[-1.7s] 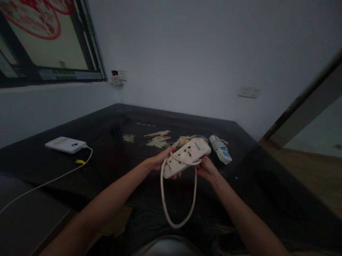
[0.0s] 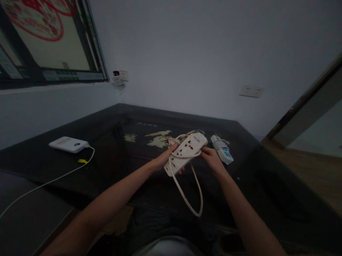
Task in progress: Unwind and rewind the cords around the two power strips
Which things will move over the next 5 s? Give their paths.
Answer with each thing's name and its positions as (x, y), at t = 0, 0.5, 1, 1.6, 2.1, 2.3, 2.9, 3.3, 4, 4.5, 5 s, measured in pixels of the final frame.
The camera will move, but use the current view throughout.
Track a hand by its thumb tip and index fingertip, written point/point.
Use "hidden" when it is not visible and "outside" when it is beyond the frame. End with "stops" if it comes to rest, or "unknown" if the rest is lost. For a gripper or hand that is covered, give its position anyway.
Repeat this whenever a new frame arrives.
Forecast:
cream power strip with cord: (185, 154) (182, 153) (186, 157) (195, 183) (197, 186) (196, 168) (185, 147) (185, 149) (194, 157) (191, 158) (191, 155)
left hand: (177, 144)/(187, 160) (178, 144)/(186, 156) (181, 149)/(188, 159) (194, 179)/(196, 182) (192, 183)/(192, 186) (190, 165)/(193, 170) (173, 143)/(186, 156) (172, 143)/(190, 158) (184, 152)/(195, 162) (183, 152)/(192, 164) (186, 156)/(194, 161)
right hand: (196, 150)/(194, 150) (178, 145)/(169, 138) (176, 142)/(175, 143) (175, 99)/(174, 103) (181, 90)/(182, 93) (184, 105)/(185, 91) (223, 168)/(222, 163) (213, 166)/(209, 159) (216, 171)/(211, 163) (207, 175)/(201, 170) (209, 168)/(214, 154)

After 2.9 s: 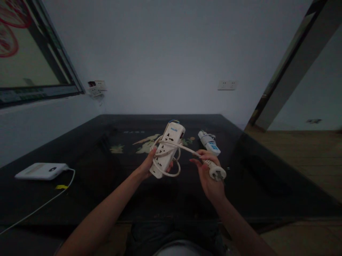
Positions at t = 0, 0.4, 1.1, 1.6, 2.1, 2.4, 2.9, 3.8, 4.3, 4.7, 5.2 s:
cream power strip with cord: (167, 149) (168, 151) (179, 158) (177, 159) (177, 156) (175, 154) (175, 154) (176, 156) (179, 158) (175, 154) (175, 153)
left hand: (155, 148)/(172, 157) (155, 147)/(175, 159) (168, 155)/(182, 162) (168, 155)/(180, 165) (172, 157)/(181, 161) (168, 157)/(178, 162) (169, 155)/(179, 157) (169, 151)/(180, 160) (174, 157)/(177, 162) (169, 152)/(176, 157) (169, 153)/(174, 156)
right hand: (204, 163)/(202, 159) (196, 163)/(192, 157) (199, 167)/(194, 160) (192, 173)/(186, 169) (194, 166)/(198, 150) (218, 194)/(193, 156) (203, 201)/(190, 165) (194, 173)/(192, 162) (189, 168)/(194, 164) (190, 168)/(186, 162) (184, 172)/(179, 166)

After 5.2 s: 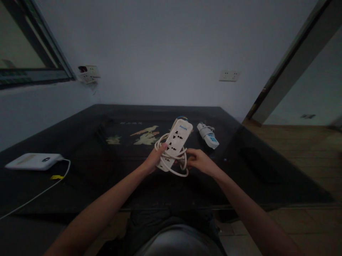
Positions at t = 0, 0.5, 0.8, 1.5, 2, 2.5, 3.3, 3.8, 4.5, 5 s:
cream power strip with cord: (174, 144) (173, 150) (175, 150) (174, 155) (165, 153) (161, 158) (138, 142) (115, 138) (117, 141) (118, 138)
left hand: (168, 144)/(173, 147) (170, 148)/(173, 153) (172, 149)/(174, 150) (170, 159)/(173, 158) (164, 156)/(165, 155) (160, 161)/(162, 158) (133, 141)/(142, 146) (110, 135)/(121, 139) (109, 135)/(101, 133) (134, 144)/(129, 133)
right hand: (183, 163)/(178, 157) (184, 165)/(180, 158) (185, 168)/(180, 160) (190, 164)/(190, 161) (187, 168)/(183, 160) (183, 173)/(177, 158) (175, 167)/(172, 154) (177, 168)/(173, 164) (178, 170)/(174, 168) (180, 170)/(176, 169)

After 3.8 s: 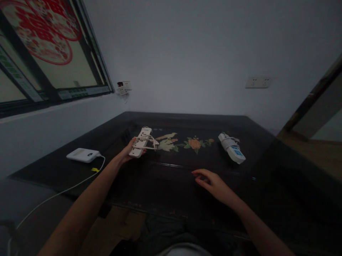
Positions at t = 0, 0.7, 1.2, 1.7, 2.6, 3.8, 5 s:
white power strip with blue sockets: (231, 148) (231, 148) (231, 148) (231, 148) (212, 144) (196, 156) (211, 153)
left hand: (137, 139)/(145, 143) (136, 140)/(130, 137) (156, 149)/(152, 138) (149, 151)/(150, 140) (194, 148)/(198, 144) (187, 145)/(186, 140) (193, 151)/(193, 150)
right hand: (196, 180)/(192, 174) (197, 182)/(193, 179) (200, 182)/(195, 180) (217, 160)/(213, 155) (219, 157)/(218, 139) (203, 169)/(195, 150) (220, 173)/(219, 137)

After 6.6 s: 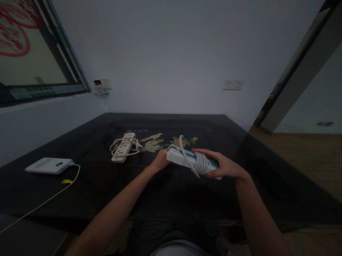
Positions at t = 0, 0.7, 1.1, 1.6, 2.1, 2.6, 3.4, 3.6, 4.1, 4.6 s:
white power strip with blue sockets: (194, 162) (190, 176) (201, 163) (189, 171) (183, 178) (206, 152) (178, 176) (183, 174) (206, 146) (177, 166)
left hand: (173, 155)/(176, 153) (186, 171)/(195, 168) (175, 153)/(174, 153) (185, 168)/(192, 154) (186, 159)/(187, 158) (176, 153)/(178, 151) unknown
right hand: (205, 177)/(193, 152) (199, 188)/(185, 166) (208, 173)/(197, 152) (205, 188)/(188, 156) (204, 195)/(183, 155) (210, 162)/(206, 142) (195, 192)/(182, 160) (200, 189)/(186, 163) (209, 156)/(209, 140) (189, 181)/(182, 157)

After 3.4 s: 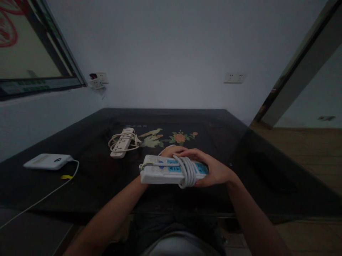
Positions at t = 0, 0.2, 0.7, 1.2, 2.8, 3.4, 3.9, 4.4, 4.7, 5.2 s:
white power strip with blue sockets: (176, 171) (182, 169) (205, 141) (175, 161) (184, 163) (214, 143) (200, 137) (202, 141) (207, 151) (216, 129)
right hand: (194, 188)/(181, 156) (199, 184)/(185, 158) (208, 151)/(209, 134) (188, 177)/(180, 152) (198, 179)/(186, 152) (216, 149)/(215, 135) (205, 152)/(208, 129) (211, 160)/(211, 129) (213, 161)/(208, 141) (219, 145)/(224, 123)

